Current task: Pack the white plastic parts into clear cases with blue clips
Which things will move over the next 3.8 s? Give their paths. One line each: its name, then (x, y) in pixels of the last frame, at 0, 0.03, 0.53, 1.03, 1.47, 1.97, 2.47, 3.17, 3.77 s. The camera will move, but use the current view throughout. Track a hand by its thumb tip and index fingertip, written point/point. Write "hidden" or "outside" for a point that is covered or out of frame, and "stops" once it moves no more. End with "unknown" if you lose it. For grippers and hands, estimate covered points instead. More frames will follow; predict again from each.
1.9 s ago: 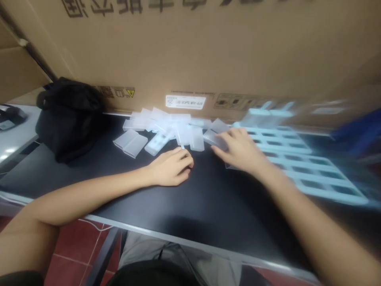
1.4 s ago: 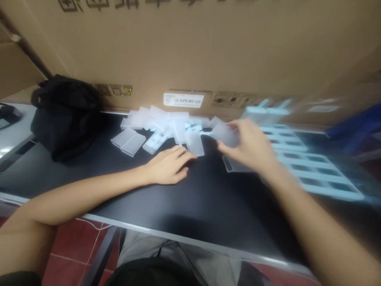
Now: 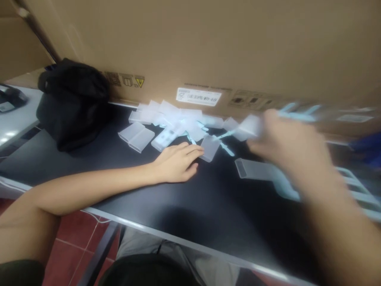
clear plastic case: (249, 128) (252, 127) (213, 179) (229, 167) (228, 169) (223, 166) (213, 168) (213, 153) (202, 174)
blue slotted lid: hidden hidden (198, 188) (203, 176) (204, 172) (202, 173) (203, 175) (189, 147) (204, 164)
left hand: (196, 164)/(202, 155) (196, 164)/(202, 154) (201, 183)/(201, 168) (198, 185)/(195, 173) (198, 177)/(195, 166) (198, 177)/(198, 164) (199, 177)/(199, 164) (193, 155)/(186, 138) (199, 174)/(203, 166)
right hand: (251, 138)/(257, 126) (255, 139)/(263, 126) (224, 186)/(210, 174) (231, 177)/(228, 163) (236, 173)/(225, 156) (233, 171)/(216, 149) (218, 175)/(205, 158) (225, 156)/(209, 137) (220, 145)/(223, 141)

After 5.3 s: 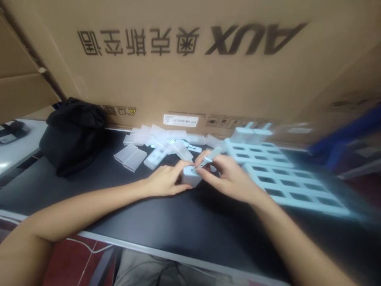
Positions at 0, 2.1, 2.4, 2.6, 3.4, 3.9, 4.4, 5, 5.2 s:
clear plastic case: (190, 180) (282, 142) stops
blue slotted lid: (190, 171) (284, 135) stops
blue plastic stick: (211, 156) (290, 129) stops
blue slotted lid: hidden hidden hidden hidden hidden hidden (195, 158) (206, 151) (206, 155)
blue slotted lid: hidden hidden hidden hidden (179, 164) (182, 167) (183, 174) (187, 169) (186, 173)
left hand: (189, 189)/(191, 165) (185, 182)/(186, 183) (187, 185)/(193, 179) (190, 186)/(197, 175) (184, 184)/(183, 184) (179, 182)/(184, 181) (182, 180)/(182, 174) (182, 174)/(181, 173) (176, 170)/(182, 172)
right hand: (196, 168)/(195, 170) (262, 144)/(290, 133) (265, 144)/(263, 143) (226, 152)/(218, 142) (201, 158)/(202, 154) (200, 157)/(194, 156) (197, 161)/(200, 161) (211, 156)/(208, 152) (210, 160)/(209, 157)

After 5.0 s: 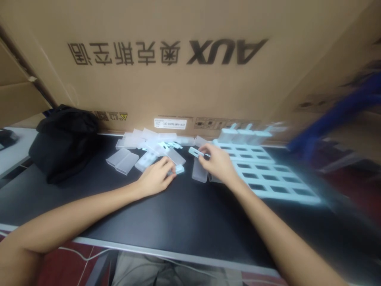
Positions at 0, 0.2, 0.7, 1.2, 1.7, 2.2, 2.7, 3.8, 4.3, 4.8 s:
clear plastic case: (200, 170) (200, 170) (177, 180) (176, 179) (178, 179) (180, 182) (182, 183) (171, 186) (164, 179) (177, 184)
blue slotted lid: (195, 152) (196, 155) (177, 166) (177, 171) (177, 173) (179, 175) (182, 177) (177, 180) (168, 168) (176, 176)
left hand: (173, 174)/(173, 174) (168, 171)/(173, 173) (180, 182)/(179, 154) (180, 187)/(176, 155) (174, 180)/(178, 163) (176, 182)/(179, 170) (176, 186)/(181, 173) (171, 175)/(177, 175) (164, 165)/(163, 162) (177, 183)/(169, 177)
right hand: (200, 156)/(198, 152) (199, 160)/(198, 158) (185, 168)/(182, 171) (186, 166)/(184, 169) (182, 166)/(181, 172) (180, 163)/(183, 174) (179, 164)/(177, 174) (178, 175)/(184, 187) (180, 175)/(176, 173) (178, 174)/(174, 166)

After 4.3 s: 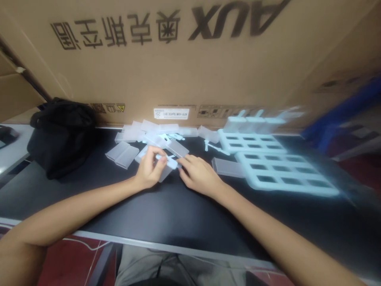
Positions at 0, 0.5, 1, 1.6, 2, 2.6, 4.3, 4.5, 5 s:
clear plastic case: (165, 172) (178, 178) (180, 188) (181, 183) (185, 176) (182, 174) hidden hidden hidden
blue slotted lid: (168, 161) (177, 169) (185, 180) (185, 176) (184, 170) (182, 165) hidden hidden hidden
blue plastic stick: (163, 159) (163, 159) (163, 159) (173, 158) (196, 148) (190, 151) hidden hidden hidden
left hand: (165, 158)/(163, 155) (178, 177)/(170, 171) (184, 192)/(186, 184) (183, 186)/(185, 179) (185, 182)/(187, 166) (185, 180)/(180, 159) (182, 182)/(186, 178) stops
right hand: (181, 168)/(178, 166) (180, 167)/(176, 159) (173, 169)/(170, 156) (183, 161)/(181, 164) (189, 156)/(191, 160) (185, 161)/(187, 163) (266, 134)/(294, 125) (265, 135)/(298, 125) (258, 136)/(288, 127)

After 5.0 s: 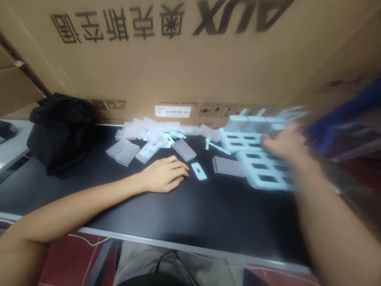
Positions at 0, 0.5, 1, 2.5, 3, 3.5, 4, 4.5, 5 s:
clear plastic case: (229, 167) (229, 167) (229, 167) (198, 167) (190, 166) (185, 167) (190, 156) (170, 166) (180, 171)
blue slotted lid: (199, 171) (199, 171) (199, 171) (183, 175) (182, 176) (182, 177) (178, 167) (172, 158) (183, 162)
blue plastic stick: (218, 148) (218, 148) (218, 148) (218, 148) (218, 148) (218, 148) (216, 150) (213, 152) (210, 154)
left hand: (182, 179)/(186, 176) (181, 179)/(186, 176) (182, 179)/(188, 176) (182, 180)/(184, 167) (184, 182)/(183, 166) (184, 181)/(182, 167) (180, 169)/(176, 154) (178, 167)/(172, 154) (181, 177)/(181, 158)
right hand: (258, 135)/(288, 126) (259, 135)/(290, 125) (277, 126)/(282, 128) (198, 170)/(195, 163) (191, 170)/(187, 156) (189, 176)/(182, 161) (210, 154)/(207, 143) (213, 153)/(213, 149) (215, 158)/(214, 154)

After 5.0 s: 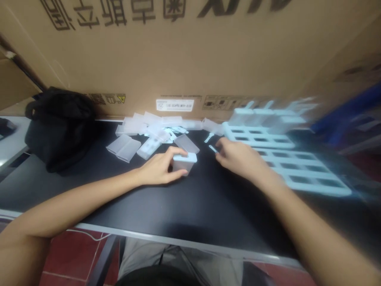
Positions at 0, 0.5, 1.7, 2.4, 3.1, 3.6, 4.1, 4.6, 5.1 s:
clear plastic case: (183, 166) (185, 161) (189, 159) (282, 126) (265, 126) (265, 126) (264, 126) (259, 123) (267, 124)
blue slotted lid: (185, 157) (188, 153) (188, 149) (291, 115) (269, 116) (268, 117) (270, 117) (265, 110) (273, 116)
left hand: (184, 172)/(184, 153) (183, 170)/(188, 149) (182, 168)/(186, 141) (184, 167)/(186, 169) (185, 168)/(183, 172) (184, 169)/(183, 173) (186, 170)/(183, 173) (184, 169)/(182, 173) (188, 171)/(189, 165)
right hand: (219, 152)/(217, 149) (209, 142)/(215, 142) (182, 163)/(186, 140) (266, 128)/(292, 114) (253, 124)/(280, 112) (255, 125)/(280, 112) (264, 126)/(264, 117) (249, 124)/(251, 117) (217, 137)/(217, 129)

